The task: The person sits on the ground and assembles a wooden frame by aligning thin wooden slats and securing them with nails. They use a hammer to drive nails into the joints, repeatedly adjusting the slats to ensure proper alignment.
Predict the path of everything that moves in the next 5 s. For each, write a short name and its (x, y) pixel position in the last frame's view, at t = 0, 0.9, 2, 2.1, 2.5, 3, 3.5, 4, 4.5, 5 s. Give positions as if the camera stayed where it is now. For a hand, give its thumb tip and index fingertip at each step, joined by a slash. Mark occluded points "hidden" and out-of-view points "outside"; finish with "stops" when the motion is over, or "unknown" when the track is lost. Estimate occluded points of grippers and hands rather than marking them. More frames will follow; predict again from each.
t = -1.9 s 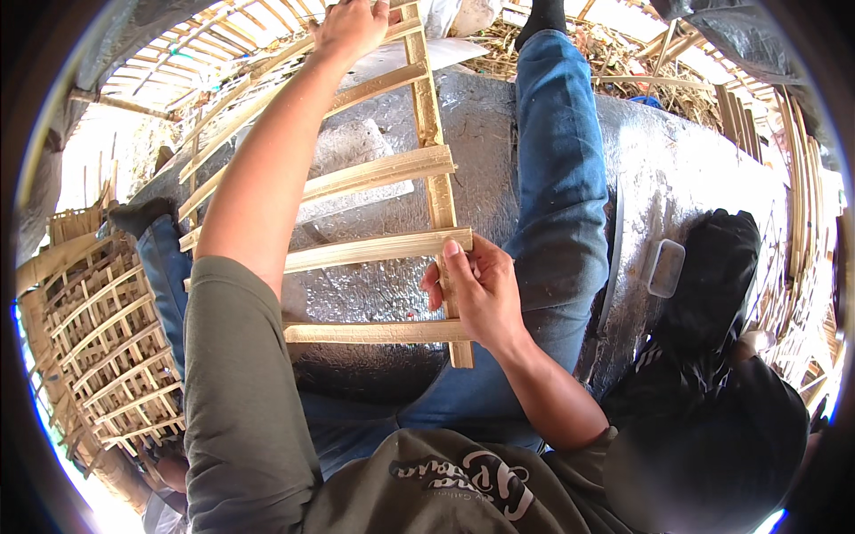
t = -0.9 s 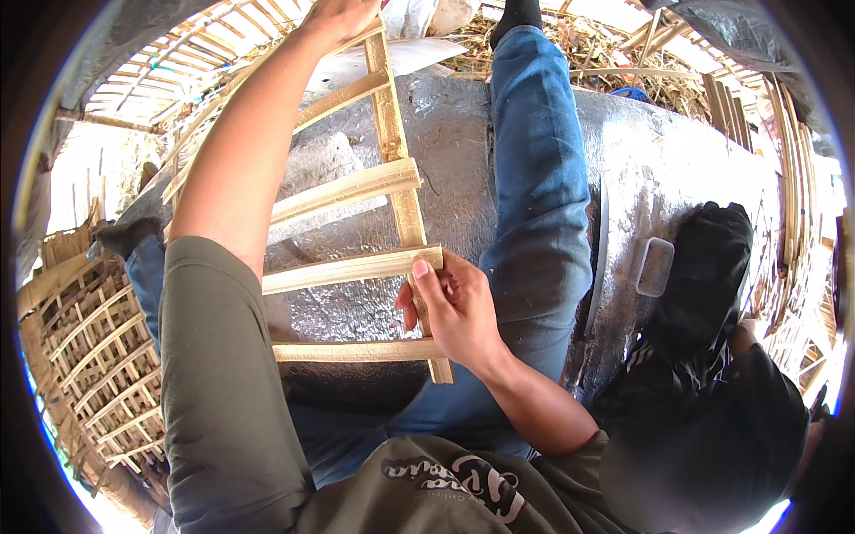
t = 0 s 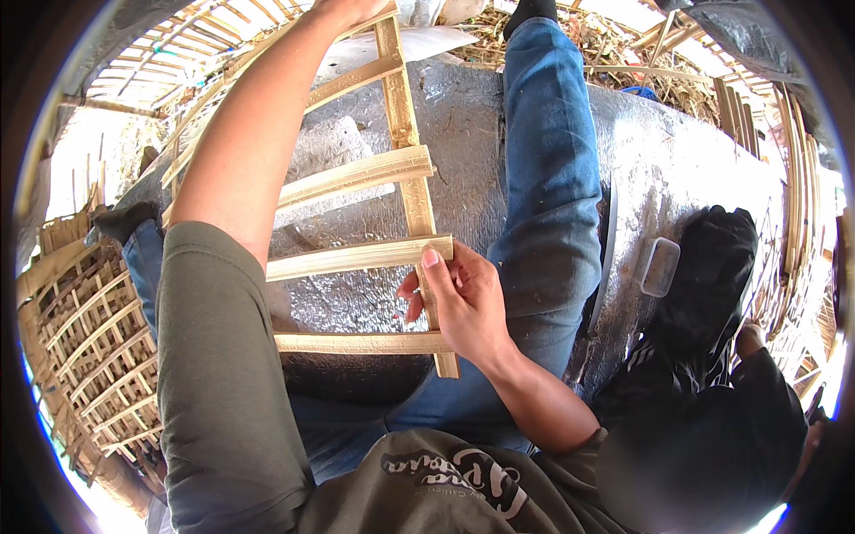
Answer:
bamboo slat frame: (305, 188) (304, 190) (318, 185) (314, 186) (316, 185) (320, 184) (306, 185) (286, 188) stops
left hand: outside outside outside outside outside outside outside (333, 8)/(305, 8) (331, 20)/(303, 5) (335, 23)/(322, 29)

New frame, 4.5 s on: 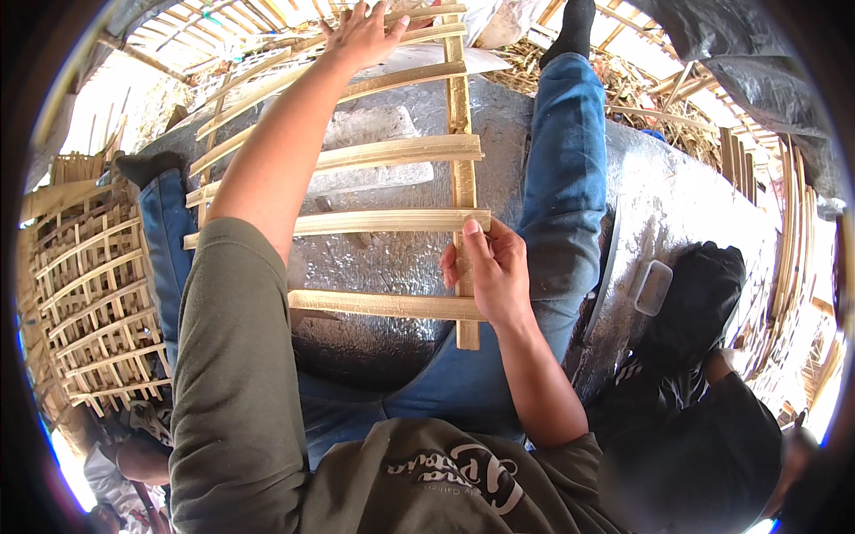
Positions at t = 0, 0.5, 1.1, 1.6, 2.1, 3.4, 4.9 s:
bamboo slat frame: (337, 158) (340, 155) (346, 155) (346, 155) (335, 157) (351, 151) (366, 153)
left hand: (399, 21)/(375, 1) (403, 24)/(388, 27) (403, 24)/(387, 23) (404, 22)/(387, 19) (412, 15)/(401, 9) (420, 50)/(393, 14) (423, 58)/(395, 20)

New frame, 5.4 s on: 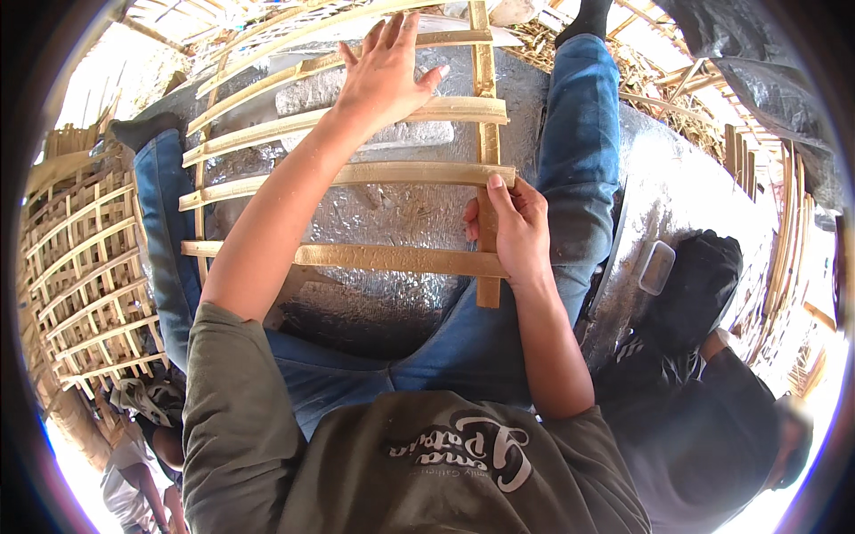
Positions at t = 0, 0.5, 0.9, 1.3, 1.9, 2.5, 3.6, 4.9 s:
bamboo slat frame: (321, 120) (321, 121) (322, 120) (322, 119) (323, 120) (325, 119) (353, 114) (320, 117)
left hand: (441, 68)/(413, 12) (448, 75)/(415, 20) (447, 73)/(413, 22) (445, 72)/(416, 22) (441, 67)/(414, 20) (440, 67)/(416, 25) (371, 61)/(343, 24) (192, 154)/(176, 151)
right hand: (493, 174)/(474, 188) (493, 175)/(474, 189) (495, 175)/(476, 189) (497, 174)/(478, 187) (495, 173)/(476, 184) (494, 174)/(478, 182) (497, 171)/(478, 181) (514, 164)/(499, 170)

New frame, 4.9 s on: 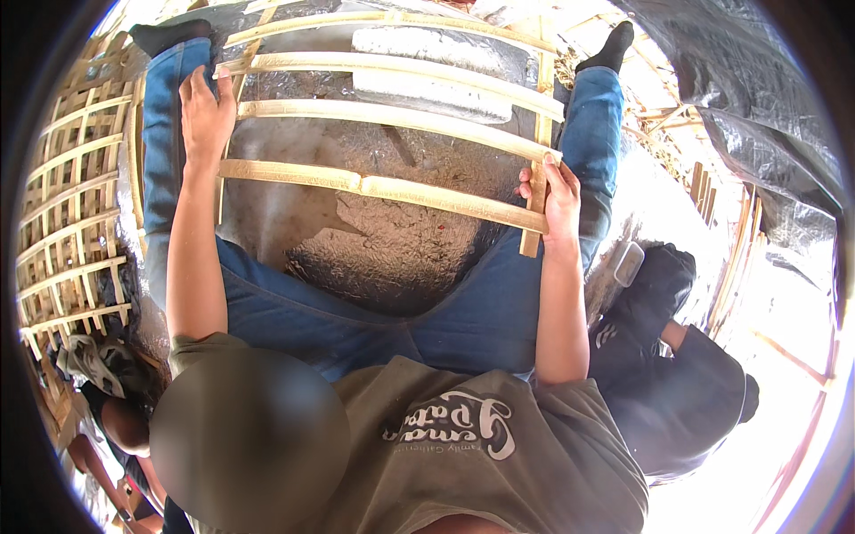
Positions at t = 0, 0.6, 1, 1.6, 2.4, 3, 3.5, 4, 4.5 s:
bamboo slat frame: (394, 65) (392, 63) (395, 65) (390, 55) (369, 14) (352, 2) (357, 6) (353, 6) (350, 4)
left hand: (223, 68)/(200, 64) (224, 70)/(206, 80) (226, 69)/(204, 79) (220, 66)/(203, 85) (177, 46)/(166, 70) (174, 29)/(161, 53) (184, 35)/(169, 57) (190, 42)/(173, 63) (202, 31)/(186, 33)
right hand: (549, 153)/(532, 156) (549, 153)/(532, 156) (548, 152)/(531, 154) (557, 148)/(537, 148) (549, 63)/(525, 61) (510, 46)/(511, 35) (498, 55)/(499, 41) (492, 58)/(486, 50) (483, 65)/(483, 54)

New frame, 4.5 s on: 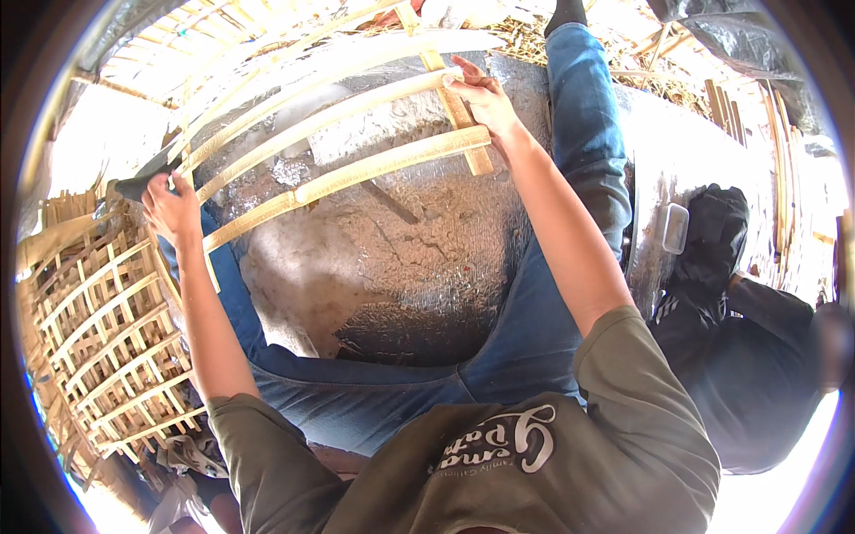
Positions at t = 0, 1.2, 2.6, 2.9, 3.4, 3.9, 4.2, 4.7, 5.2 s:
left hand: (178, 171)/(166, 177) (458, 112)/(418, 64) (455, 108)/(416, 60) unknown
right hand: (442, 88)/(438, 76) (439, 78)/(435, 78) (471, 158)/(458, 155) (465, 159)/(451, 155) (459, 143)/(444, 144) (460, 143)/(445, 144) (459, 142)/(443, 144) (455, 146)/(447, 154) (456, 147)/(457, 163)

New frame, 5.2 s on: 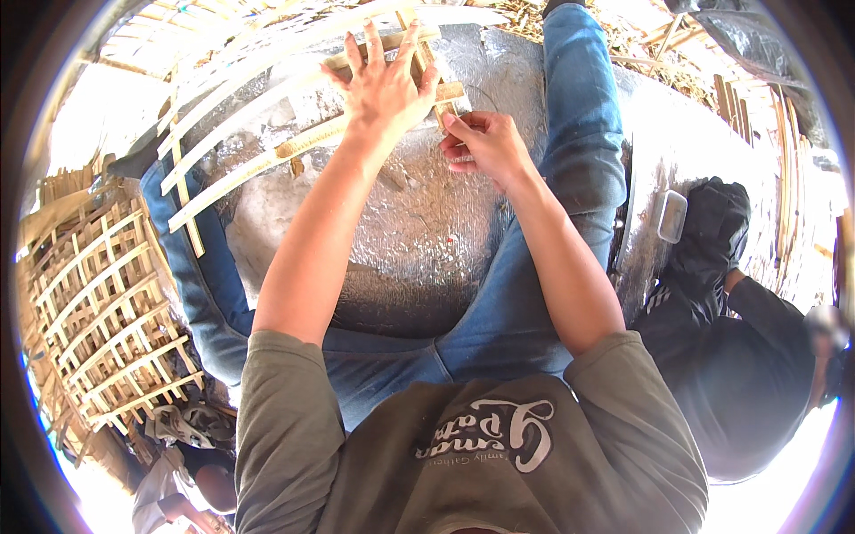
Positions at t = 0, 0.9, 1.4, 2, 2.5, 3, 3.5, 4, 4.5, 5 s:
right hand: (443, 116)/(445, 133) (438, 101)/(472, 64) (431, 108)/(462, 73) (447, 107)/(478, 91) (445, 110)/(464, 102) (445, 110)/(463, 100) (445, 108)/(465, 73) (444, 109)/(462, 70) stops

